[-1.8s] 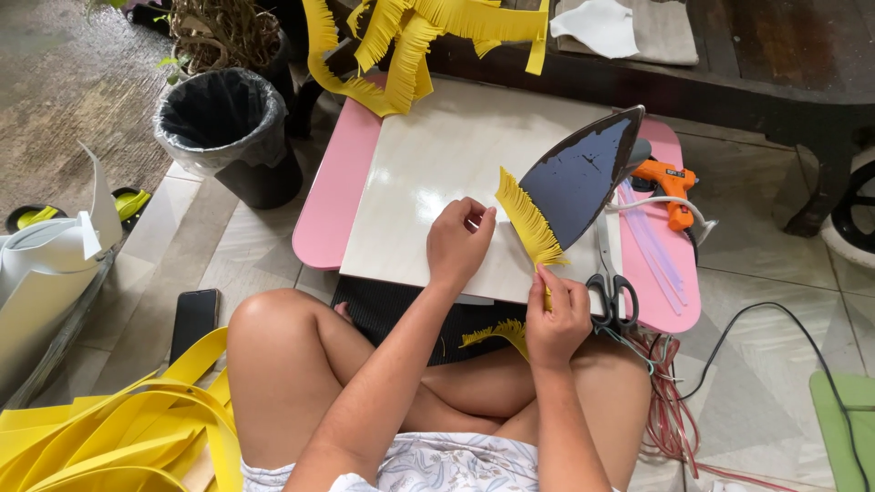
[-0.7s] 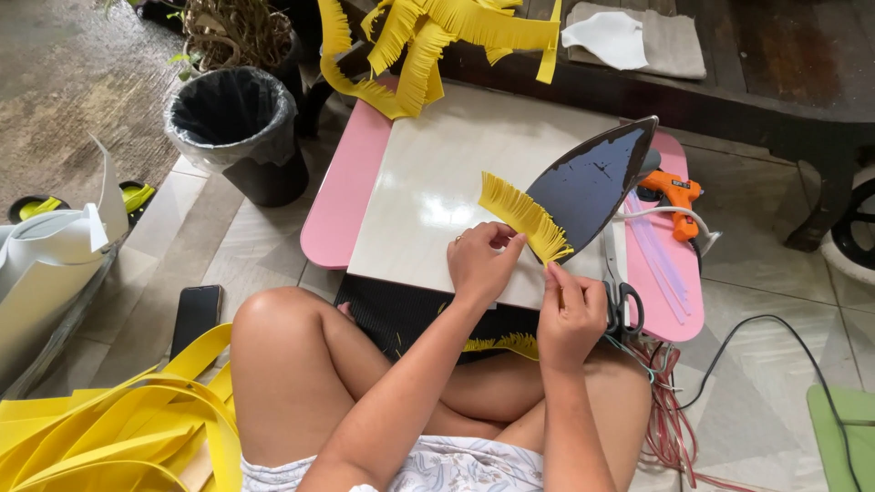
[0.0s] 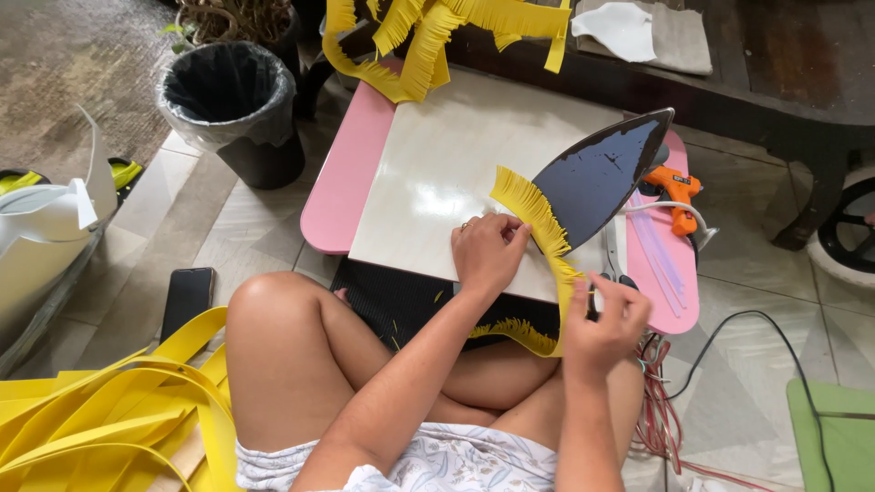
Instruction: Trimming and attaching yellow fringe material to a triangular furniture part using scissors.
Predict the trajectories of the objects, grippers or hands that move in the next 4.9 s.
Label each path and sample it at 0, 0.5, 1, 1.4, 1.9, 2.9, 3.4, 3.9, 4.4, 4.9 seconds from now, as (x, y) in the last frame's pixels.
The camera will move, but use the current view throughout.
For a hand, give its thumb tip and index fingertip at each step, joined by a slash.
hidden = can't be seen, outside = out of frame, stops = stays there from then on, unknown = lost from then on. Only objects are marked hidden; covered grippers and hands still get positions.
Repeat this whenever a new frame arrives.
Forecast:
yellow fringed foam strip: (558, 257) (553, 256) (547, 250) (542, 249) (538, 243) stops
black-handled scissors: (612, 269) (609, 267) (673, 312) (564, 278) (569, 265) (574, 266) (574, 265) (575, 264) (566, 266) (566, 265)
right hand: (580, 277)/(589, 274) (603, 293)/(627, 275) (662, 351)/(678, 325) (581, 309)/(579, 295) (590, 287)/(589, 282) (599, 286)/(595, 283) (599, 285)/(596, 282) (600, 284)/(597, 283) (590, 287)/(588, 284) (590, 284)/(589, 282)

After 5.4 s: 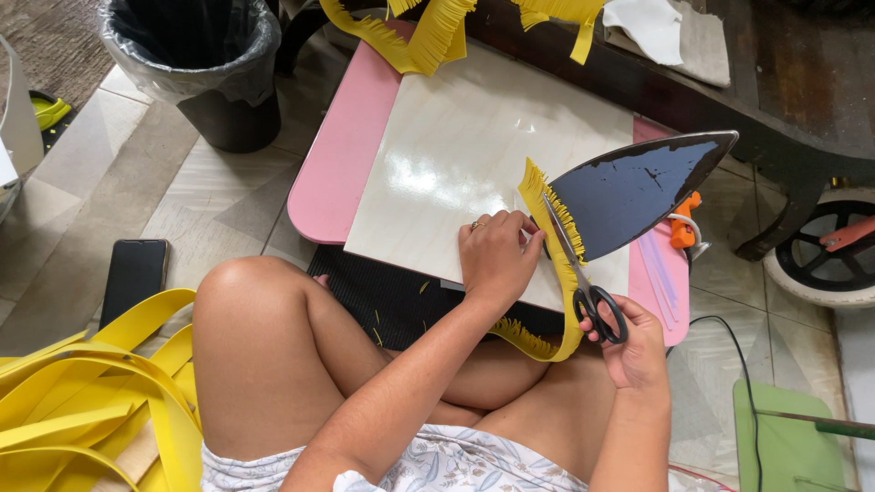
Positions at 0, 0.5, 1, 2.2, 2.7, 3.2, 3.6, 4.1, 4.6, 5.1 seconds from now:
black-handled scissors: (581, 279) (581, 278) (585, 282) (587, 279) (583, 273) (590, 282) (579, 296) stops
right hand: (605, 302)/(600, 298) (605, 301)/(599, 298) (607, 304)/(604, 302) (611, 304)/(606, 301) (603, 297)/(599, 295) (614, 306)/(608, 305) (600, 318)/(597, 316) (600, 321)/(599, 316) (598, 324)/(597, 317) (597, 316)/(595, 311)

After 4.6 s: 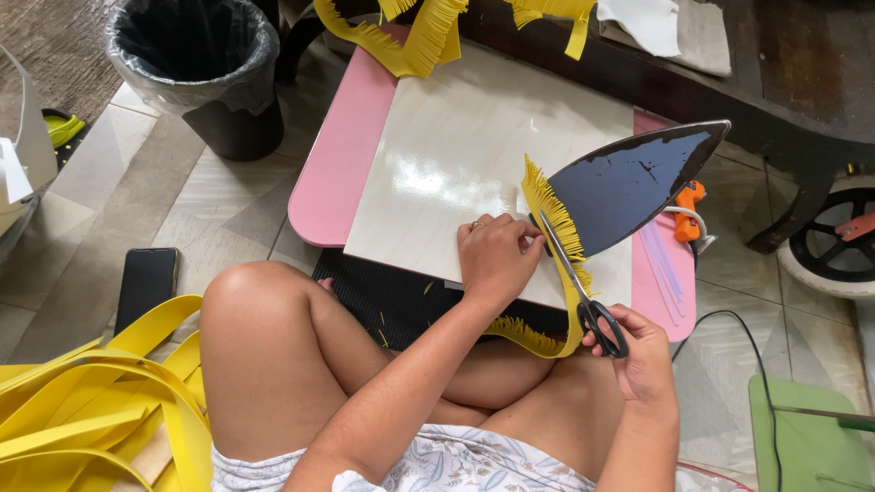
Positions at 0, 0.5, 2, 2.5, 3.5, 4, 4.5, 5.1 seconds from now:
black-handled scissors: (582, 294) (580, 288) (579, 272) (580, 278) (576, 287) (582, 295) (580, 297) (579, 304)
left hand: (535, 240)/(532, 238) (536, 240)/(533, 238) (536, 238)/(533, 237) (535, 236)/(533, 234) (534, 237)/(532, 232) (536, 236)/(532, 233) (521, 225)/(524, 223) (521, 227)/(522, 222)
right hand: (602, 319)/(602, 312) (600, 311)/(598, 306) (598, 295)/(594, 291) (597, 300)/(593, 297) (594, 310)/(591, 305) (600, 318)/(600, 312) (592, 321)/(593, 312) (592, 331)/(589, 315)

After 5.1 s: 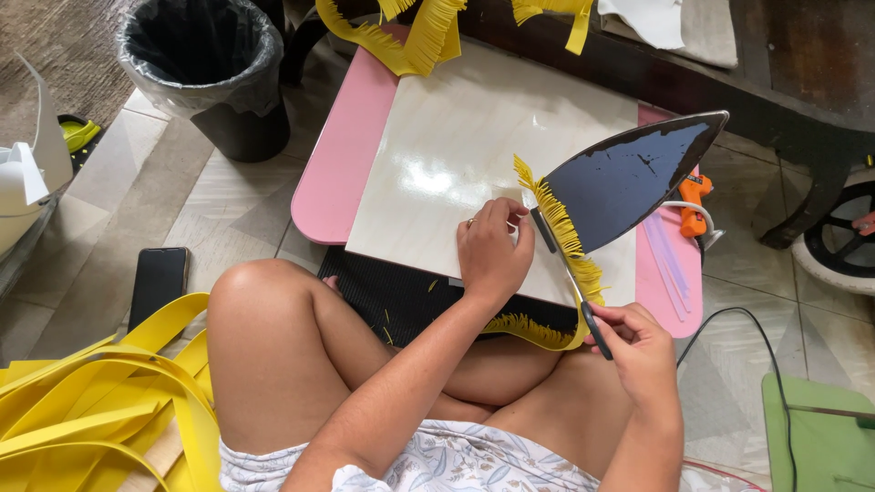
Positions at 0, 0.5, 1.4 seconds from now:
yellow fringed foam strip: (574, 250) (575, 264) (523, 289)
black-handled scissors: (581, 298) (648, 333) (649, 358)
left hand: (520, 223)/(520, 218) (502, 215)/(486, 190) (496, 287)/(528, 297)
right hand: (595, 325)/(592, 309) (668, 367)/(663, 352) (667, 392)/(664, 378)

